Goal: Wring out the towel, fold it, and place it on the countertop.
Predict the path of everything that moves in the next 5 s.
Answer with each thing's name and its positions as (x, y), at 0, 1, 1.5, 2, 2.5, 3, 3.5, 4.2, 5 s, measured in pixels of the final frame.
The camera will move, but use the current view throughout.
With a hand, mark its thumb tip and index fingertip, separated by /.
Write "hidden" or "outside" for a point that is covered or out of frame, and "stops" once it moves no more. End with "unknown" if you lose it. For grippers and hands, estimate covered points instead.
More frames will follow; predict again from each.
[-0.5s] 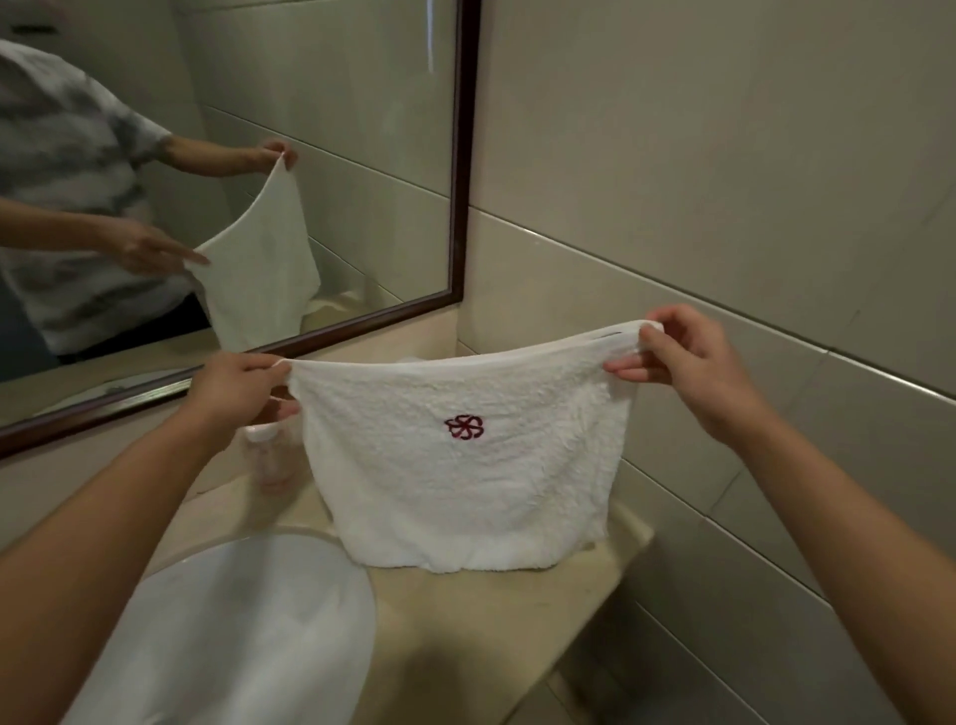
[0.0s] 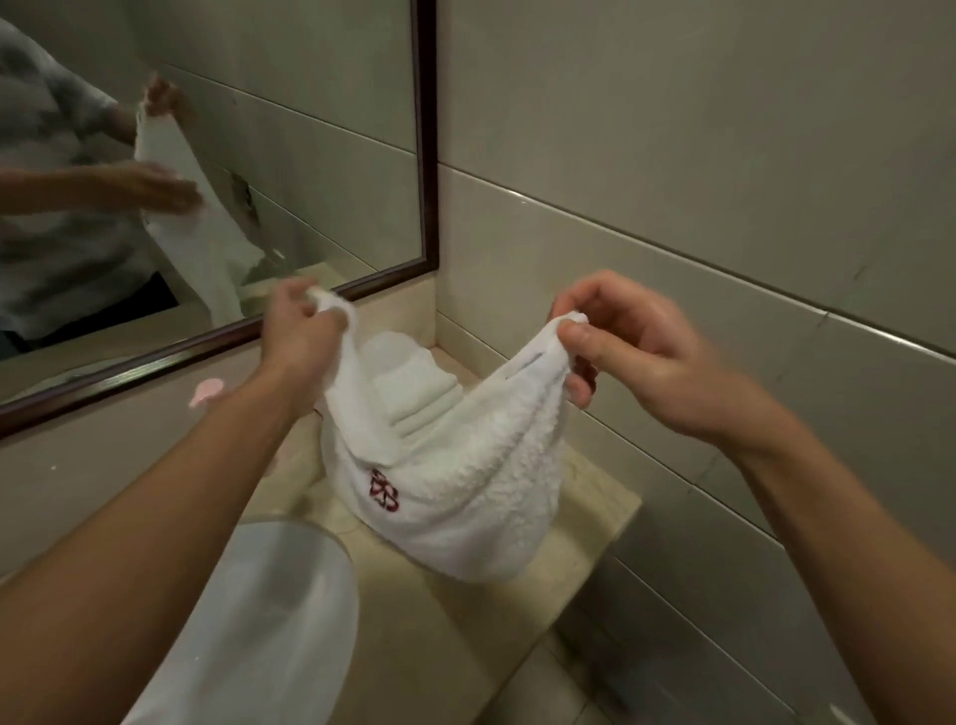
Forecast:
white towel with red flower logo: (456, 475) (442, 424) (463, 424) (474, 431) (469, 455) (456, 382) (455, 412) (481, 417) (471, 346)
left hand: (337, 320)/(312, 283) (456, 312)/(456, 245) (446, 387)/(442, 351) (401, 428)/(394, 443) (381, 383)/(386, 395) (377, 292)/(386, 304) (360, 295)/(363, 311) (402, 384)/(410, 365) (397, 256)/(401, 265)
right hand: (561, 326)/(552, 333) (464, 320)/(462, 323) (475, 313)/(465, 316) (515, 325)/(501, 289) (553, 373)/(540, 357) (547, 284)/(531, 295) (536, 297)/(529, 292) (552, 328)/(542, 325) (548, 262)/(550, 252)

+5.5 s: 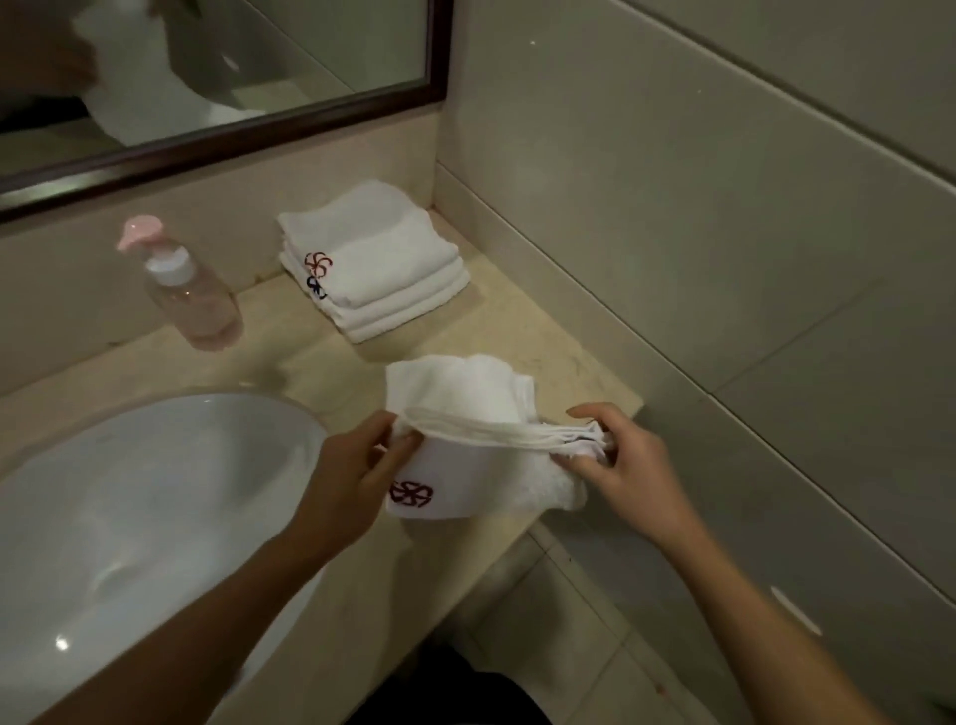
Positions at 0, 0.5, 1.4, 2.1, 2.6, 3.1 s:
white towel with red flower logo: (475, 441) (468, 418) (462, 415) (415, 359) (370, 226) (365, 235)
left hand: (413, 429)/(410, 452) (400, 350)/(400, 372) (434, 397)/(412, 386) (358, 335)/(348, 323) (312, 214)/(300, 219) (289, 217)/(260, 194)
right hand: (560, 456)/(564, 423) (500, 359)/(514, 359) (484, 373)/(507, 381) (462, 330)/(470, 313) (385, 162)/(387, 180) (388, 193)/(391, 167)

